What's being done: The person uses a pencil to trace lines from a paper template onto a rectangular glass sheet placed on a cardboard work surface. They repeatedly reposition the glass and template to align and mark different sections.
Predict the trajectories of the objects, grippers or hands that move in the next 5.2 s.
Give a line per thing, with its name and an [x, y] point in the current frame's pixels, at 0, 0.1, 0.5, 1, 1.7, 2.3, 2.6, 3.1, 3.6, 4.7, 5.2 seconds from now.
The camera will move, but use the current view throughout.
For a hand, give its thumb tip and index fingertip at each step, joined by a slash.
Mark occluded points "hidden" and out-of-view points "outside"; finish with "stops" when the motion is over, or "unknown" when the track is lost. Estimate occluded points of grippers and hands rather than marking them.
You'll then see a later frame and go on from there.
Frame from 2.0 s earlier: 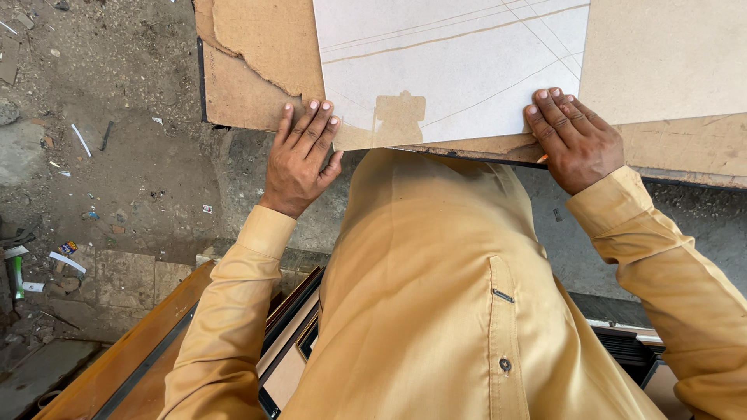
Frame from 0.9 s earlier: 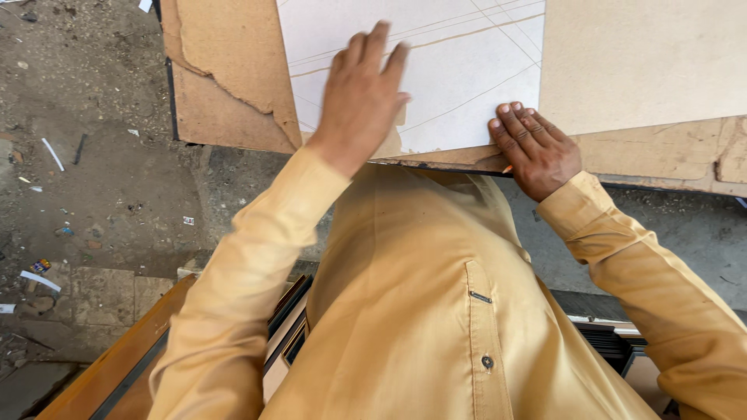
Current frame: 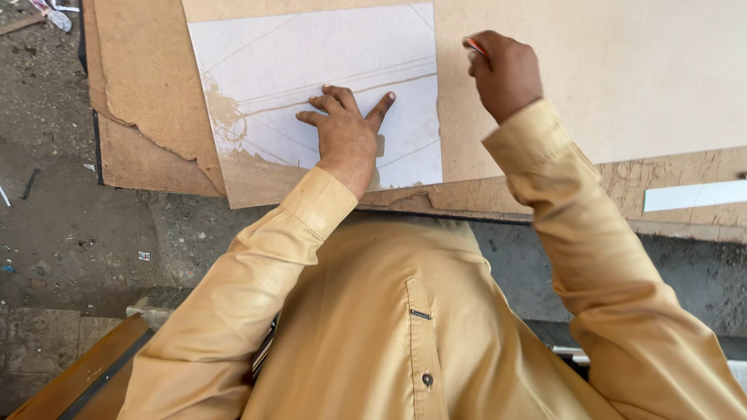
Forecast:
rectangular glass sheet: [320, 103] [320, 103] [320, 103] [320, 103] [320, 103] [320, 103] [320, 103] [320, 103] [320, 103] [549, 64] [613, 87]
short orange pencil: [475, 47] [463, 21] [440, 11] [398, 5] outside outside [235, 1] outside [487, 163] [562, 106] [707, 191]
left hand: [373, 149]/[387, 93] [361, 138]/[387, 88] [354, 147]/[387, 94] [360, 147]/[390, 91] [366, 115]/[376, 65] [391, 134]/[376, 67] [391, 131]/[377, 69] [364, 131]/[371, 71] [381, 137]/[390, 74] unknown
right hand: [476, 44]/[468, 37] [462, 24]/outside outside [447, 49]/[448, 57] outside outside [237, 1]/outside outside [485, 149]/[490, 162] [564, 104]/[566, 84] [701, 179]/[729, 185]

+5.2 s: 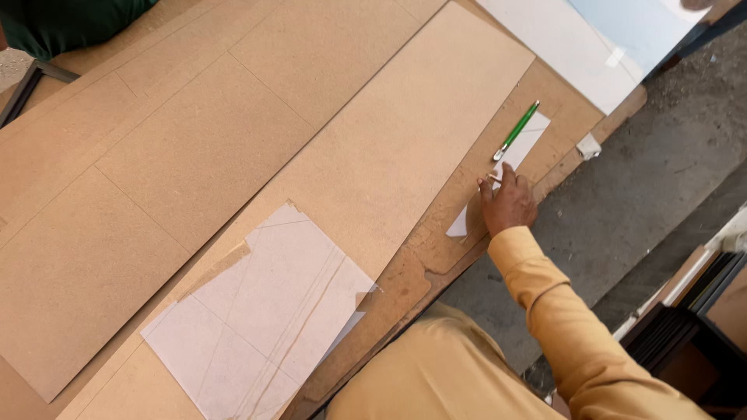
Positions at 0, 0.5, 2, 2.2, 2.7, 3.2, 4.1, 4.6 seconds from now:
rectangular glass sheet: [259, 317] [259, 317] [236, 304] [237, 306] [235, 307] [241, 309] [239, 307] [232, 310]
short orange pencil: [495, 180] [492, 174] [371, 268] [372, 273] [383, 275] [389, 281] stops
long tan fibreboard strip: [338, 210] [314, 230] [253, 289] stops
left hand: [211, 400]/[172, 381] outside [264, 371]/[215, 356] [261, 374]/[214, 357] [258, 392]/[230, 363] [257, 393]/[230, 364] [258, 391]/[233, 361] [267, 408]/[237, 380]
right hand: [481, 180]/[503, 163] [489, 174]/[490, 156] [357, 265]/[345, 241] [361, 268]/[346, 247] [366, 266]/[352, 249] [376, 269]/[357, 255] [369, 271]/[361, 259] [368, 273]/[363, 261]

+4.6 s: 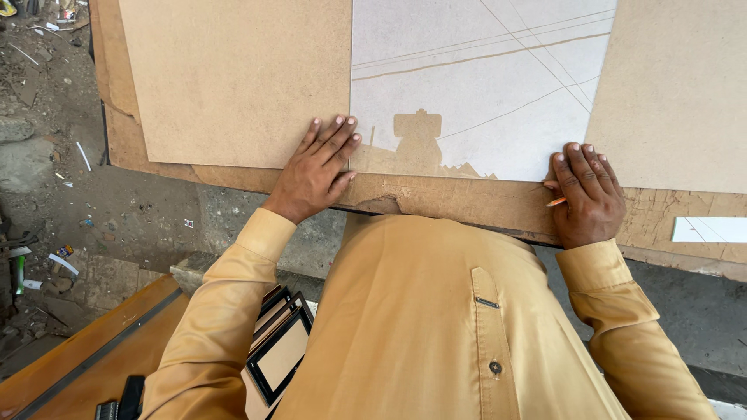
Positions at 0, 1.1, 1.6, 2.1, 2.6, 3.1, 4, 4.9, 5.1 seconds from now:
left hand: [357, 175]/[359, 130] [353, 172]/[357, 137] [354, 173]/[355, 140] [356, 170]/[354, 143] [363, 166]/[368, 138] [365, 174]/[368, 146] [363, 167]/[369, 139] stops
right hand: [548, 169]/[558, 154] [556, 169]/[554, 159] [557, 170]/[554, 157] [566, 188]/[558, 156] [562, 194]/[557, 160] [555, 189]/[553, 161] [555, 181]/[555, 157] stops

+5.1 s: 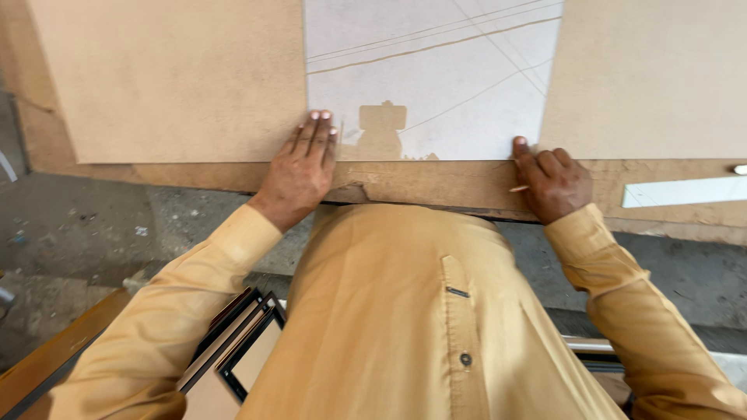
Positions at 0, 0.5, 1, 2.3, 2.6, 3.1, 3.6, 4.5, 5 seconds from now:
short orange pencil: [519, 188] [516, 187] [520, 184] outside outside outside outside [577, 179] [645, 106]
left hand: [325, 155]/[331, 127] [343, 157]/[328, 129] [396, 88]/[458, 39] [430, 103]/[427, 29] [427, 105]/[426, 28] [415, 99]/[423, 28] [399, 109]/[434, 36] [397, 94]/[435, 36] [378, 100]/[346, 23]
right hand: [517, 162]/[519, 139] [518, 167]/[517, 134] [516, 172]/[517, 132] outside outside outside outside [587, 182]/[577, 169] [643, 105]/[649, 89]

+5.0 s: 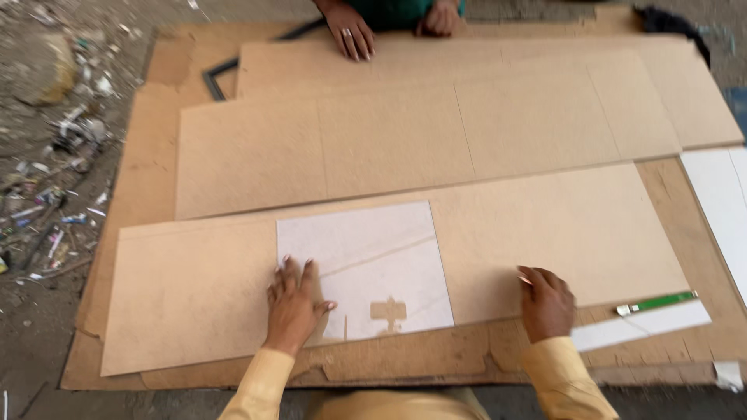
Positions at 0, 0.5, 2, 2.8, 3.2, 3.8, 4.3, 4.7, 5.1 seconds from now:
rectangular glass sheet: [362, 271] [362, 271] [390, 264] [502, 255] [499, 256] stops
short orange pencil: [525, 280] [627, 238] hidden [579, 298] [576, 302] [581, 299] [593, 287] [598, 278] [596, 281]
long tan fibreboard strip: [388, 264] [388, 264] [366, 260] [372, 273] stops
left hand: [334, 304]/[308, 261] [299, 308]/[255, 283] [336, 308]/[296, 271] [453, 311]/[419, 262] [445, 318]/[431, 266] [448, 322]/[440, 274] [445, 326]/[416, 267] [441, 325]/[414, 265] [436, 329]/[412, 268]
right hand: [523, 280]/[522, 268] [625, 229]/[635, 228] unknown

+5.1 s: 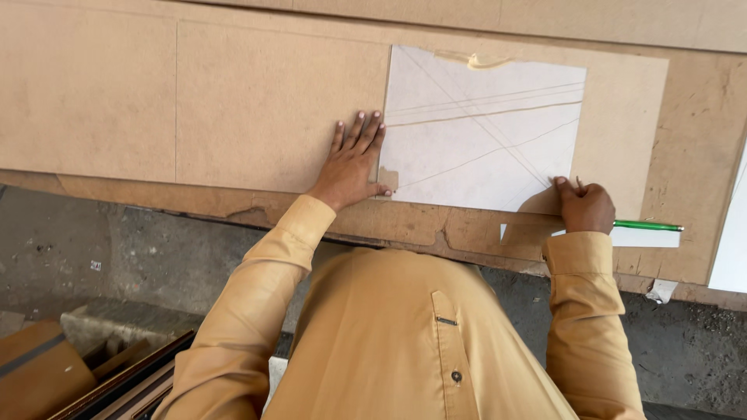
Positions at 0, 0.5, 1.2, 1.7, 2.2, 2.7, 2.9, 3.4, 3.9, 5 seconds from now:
rectangular glass sheet: [481, 131] [482, 129] [484, 133] [483, 132] [482, 130] [480, 140] [478, 144] [476, 142] [476, 146] [479, 128]
short orange pencil: [580, 184] [581, 184] [580, 186] [581, 185] [581, 185] [579, 187] [580, 186] [553, 233] [553, 246] [467, 53]
left hand: [390, 197]/[380, 123] [389, 200]/[380, 126] [385, 178]/[383, 128] [384, 183]/[385, 131] [386, 183]/[386, 129] [386, 188]/[393, 140] [387, 195]/[393, 144] [384, 193]/[391, 143] [383, 195]/[391, 145] [428, 174]/[450, 117]
right hand: [555, 172]/[574, 196] [554, 175]/[573, 202] [554, 176]/[575, 202] [554, 175]/[575, 201] [554, 176]/[575, 203] [553, 177]/[575, 198] [553, 177]/[579, 199] [548, 216]/[554, 193] [551, 222]/[551, 201] [469, 47]/[476, 43]

